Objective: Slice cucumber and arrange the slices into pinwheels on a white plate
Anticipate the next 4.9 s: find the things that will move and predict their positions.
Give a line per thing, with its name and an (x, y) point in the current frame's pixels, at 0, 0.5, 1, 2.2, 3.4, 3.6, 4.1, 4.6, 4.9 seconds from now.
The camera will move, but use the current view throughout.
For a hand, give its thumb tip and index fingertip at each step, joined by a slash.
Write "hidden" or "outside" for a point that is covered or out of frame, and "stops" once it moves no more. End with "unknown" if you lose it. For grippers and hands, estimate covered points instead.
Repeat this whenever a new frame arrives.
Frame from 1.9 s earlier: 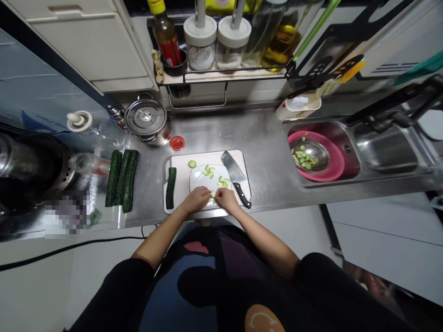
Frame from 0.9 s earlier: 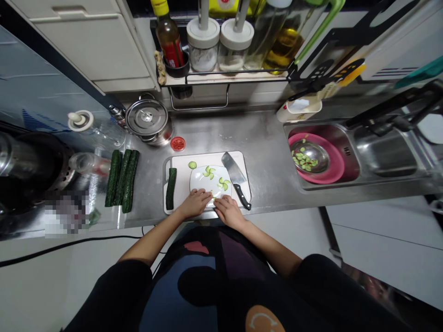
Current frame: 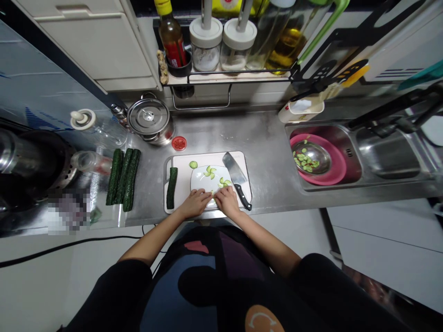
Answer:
thin cucumber slice: (194, 164) (194, 164) (194, 164) (194, 164) (193, 164) (194, 164) (199, 168) (211, 186) (211, 191)
left hand: (205, 203)/(213, 197) (205, 203)/(214, 197) (205, 204)/(214, 197) (205, 204)/(211, 198) (192, 166)/(192, 163) (193, 166)/(193, 163) (201, 168)/(197, 166) (212, 191)/(208, 186) (205, 191)/(207, 191)
right hand: (214, 197)/(213, 198) (214, 196)/(213, 197) (216, 199)/(215, 197) (217, 209)/(211, 205) (225, 197)/(219, 196) (225, 197)/(219, 196) (221, 185)/(216, 184) (213, 185)/(214, 185) (214, 189)/(214, 189)

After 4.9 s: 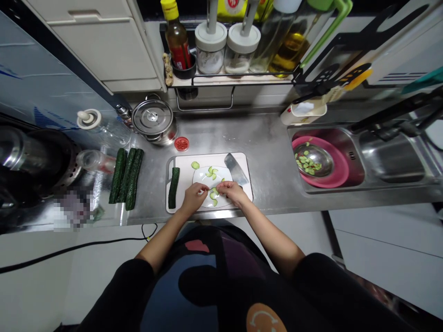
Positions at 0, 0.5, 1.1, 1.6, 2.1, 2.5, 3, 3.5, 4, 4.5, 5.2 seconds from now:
left hand: (207, 191)/(209, 191) (208, 201)/(212, 202) (210, 202)/(210, 203) (209, 205)/(211, 204) (210, 207)/(212, 204) (210, 208)/(212, 204) (210, 209)/(213, 204) (210, 210)/(212, 205) (211, 211)/(213, 206) (202, 190)/(204, 190) (195, 169)/(194, 165)
right hand: (216, 189)/(216, 190) (217, 194)/(214, 195) (218, 194)/(214, 197) (217, 194)/(215, 196) (220, 204)/(215, 199) (219, 204)/(215, 198) (219, 204)/(214, 199) (219, 204)/(214, 199) (220, 204)/(214, 199) (221, 201)/(215, 197) (224, 191)/(218, 188)

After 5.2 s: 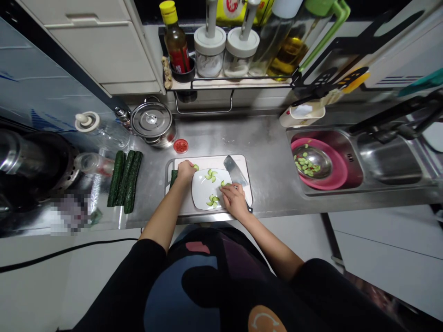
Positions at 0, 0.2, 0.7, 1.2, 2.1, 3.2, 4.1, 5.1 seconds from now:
thin cucumber slice: (196, 168) (196, 168) (203, 180) (200, 187) stops
left hand: (194, 172)/(194, 168) (195, 171)/(194, 166) (205, 180)/(200, 180) (193, 190)/(195, 189) (198, 201)/(200, 195) (202, 205)/(199, 193) (180, 185)/(183, 179) (194, 169)/(193, 166)
right hand: (224, 194)/(218, 190) (223, 192)/(217, 189) (205, 179)/(204, 178) (202, 187)/(203, 186) (206, 188)/(204, 190) (205, 200)/(201, 191) (210, 194)/(205, 188) (220, 190)/(215, 188)

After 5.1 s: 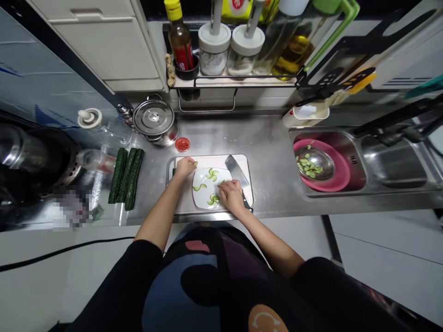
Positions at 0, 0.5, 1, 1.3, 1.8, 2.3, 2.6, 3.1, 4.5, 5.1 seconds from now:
thin cucumber slice: (195, 164) (203, 188) stops
left hand: (196, 168)/(195, 165) (206, 189)/(202, 188) (201, 192)/(199, 190) (196, 186)/(198, 188) (200, 181)/(198, 189) (197, 184)/(199, 184) (198, 185)/(201, 184) (197, 184)/(199, 184) (197, 184)/(198, 185) (193, 177)/(195, 177)
right hand: (221, 190)/(216, 187) (206, 184)/(205, 183) (206, 189)/(205, 188) (206, 189)/(205, 188) (203, 186)/(203, 185) (206, 189)/(203, 189) (206, 189)/(203, 189) (205, 188)/(204, 187) (203, 201)/(199, 195) (209, 197)/(204, 191)

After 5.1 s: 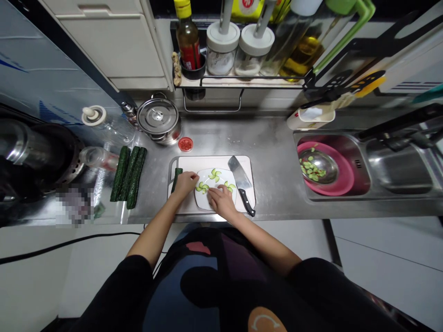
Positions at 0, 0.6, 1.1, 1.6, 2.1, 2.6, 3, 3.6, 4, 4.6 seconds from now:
small red dish of chili pieces: (186, 144) (188, 150) (190, 155) (192, 165) stops
right hand: (211, 198)/(206, 191) (222, 189)/(216, 185) (224, 186)/(218, 183) (218, 180)/(212, 178) (221, 182)/(215, 180) (223, 182)/(217, 180) (218, 176)/(216, 176) stops

